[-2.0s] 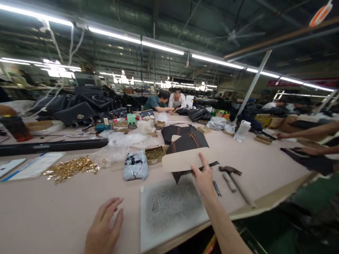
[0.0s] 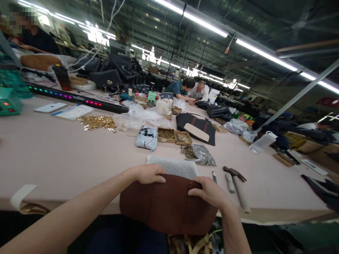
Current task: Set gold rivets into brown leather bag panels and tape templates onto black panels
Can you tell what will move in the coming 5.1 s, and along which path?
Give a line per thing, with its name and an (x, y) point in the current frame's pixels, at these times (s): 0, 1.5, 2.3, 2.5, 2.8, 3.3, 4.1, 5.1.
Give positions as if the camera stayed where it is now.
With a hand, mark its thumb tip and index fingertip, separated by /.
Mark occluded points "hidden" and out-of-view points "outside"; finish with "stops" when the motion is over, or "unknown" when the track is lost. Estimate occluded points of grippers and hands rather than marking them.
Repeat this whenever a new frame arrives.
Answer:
brown leather panel with black backing: (169, 204) (167, 203) (168, 197) (168, 197) (169, 197) (169, 197) stops
flat metal punch tool: (215, 177) (214, 175) (194, 168) (194, 169) (194, 170) (198, 171) (195, 174) (191, 173)
left hand: (166, 182)/(164, 183) (170, 176)/(165, 177) (173, 173)/(174, 173) (172, 173)/(175, 172) (173, 174)/(175, 173) (175, 175)/(178, 173) stops
right hand: (190, 191)/(194, 192) (214, 170)/(213, 170) (201, 167)/(198, 169) (201, 168)/(198, 170) (201, 169)/(198, 171) (205, 171)/(202, 173) (201, 172)/(198, 177) (196, 171)/(193, 175)

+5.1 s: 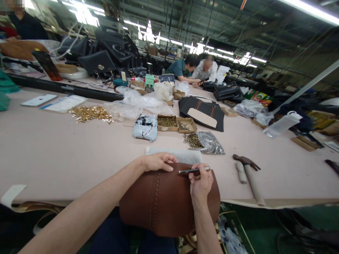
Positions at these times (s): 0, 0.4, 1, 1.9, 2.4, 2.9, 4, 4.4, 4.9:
flat metal punch tool: (194, 171) (192, 170) (190, 170) (182, 169) (180, 167) (177, 166) stops
claw hammer: (251, 177) (251, 177) (251, 177) (251, 177) (251, 177) (251, 177) (229, 160) (210, 162) (218, 168)
left hand: (175, 173)/(178, 168) (176, 173)/(179, 168) (174, 171)/(180, 166) (169, 168)/(176, 168) (171, 173)/(174, 176) (176, 172)/(177, 175) stops
right hand: (201, 165)/(197, 170) (200, 165)/(196, 168) (197, 165)/(193, 169) (180, 168)/(179, 169) (175, 166)/(176, 169) (229, 158)/(234, 155) (224, 175)/(221, 157) (211, 179)/(206, 153) (213, 182)/(211, 158)

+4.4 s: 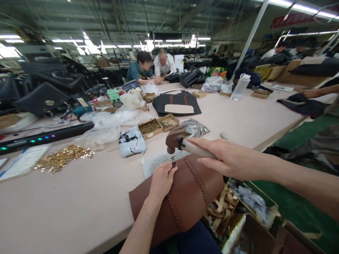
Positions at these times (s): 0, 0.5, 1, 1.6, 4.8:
flat metal punch tool: (174, 162) (174, 160) (217, 138) stops
claw hammer: (193, 147) (203, 148) (216, 139) (212, 136) hidden
left hand: (176, 167)/(179, 168) (175, 167)/(178, 168) (177, 177)/(167, 162) (175, 177)/(161, 165) (77, 170)/(74, 165)
right hand: (199, 160)/(188, 142) (204, 161)/(195, 142) (209, 140)/(211, 135) (203, 136)/(205, 130) unknown

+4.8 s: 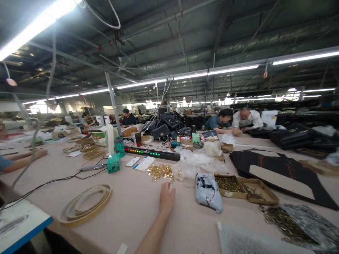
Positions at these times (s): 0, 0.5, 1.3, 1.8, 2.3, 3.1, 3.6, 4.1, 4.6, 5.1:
small gold rivet fitting: hidden (170, 177) outside outside outside outside outside outside outside outside
left hand: (173, 188)/(171, 184) (173, 178)/(173, 180) outside/(265, 252) outside outside outside outside outside outside outside

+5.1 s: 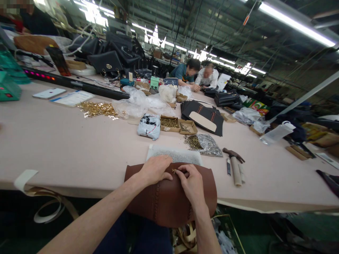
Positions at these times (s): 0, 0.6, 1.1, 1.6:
brown leather panel with black backing: (171, 194) (167, 195) (161, 201) (68, 216)
small gold rivet fitting: (174, 171) (173, 171) (171, 178) hidden
left hand: (172, 178)/(169, 167) (173, 179)/(167, 167) (172, 177)/(168, 171) (141, 144)/(145, 142)
right hand: (178, 170)/(178, 171) (178, 169)/(175, 163) (176, 175)/(173, 172) (148, 148)/(150, 138)

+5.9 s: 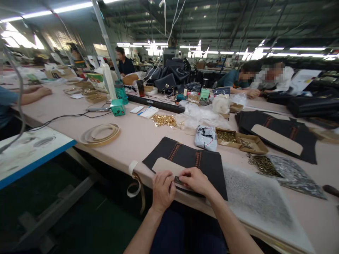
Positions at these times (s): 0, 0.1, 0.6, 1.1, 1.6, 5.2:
left hand: (172, 182)/(175, 180) (172, 182)/(175, 179) (173, 181)/(177, 176) (175, 180)/(177, 176) (175, 178)/(178, 176) (178, 187)/(176, 173)
right hand: (181, 178)/(179, 181) (181, 178)/(179, 181) (182, 178)/(180, 180) (184, 179)/(179, 178) (180, 179)/(179, 180) (269, 168)/(255, 170)

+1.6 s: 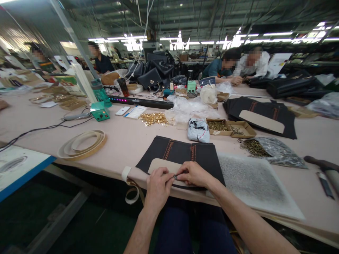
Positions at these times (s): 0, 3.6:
left hand: (172, 178)/(175, 175) (177, 187)/(173, 172)
right hand: (178, 178)/(177, 179) (263, 153)/(249, 157)

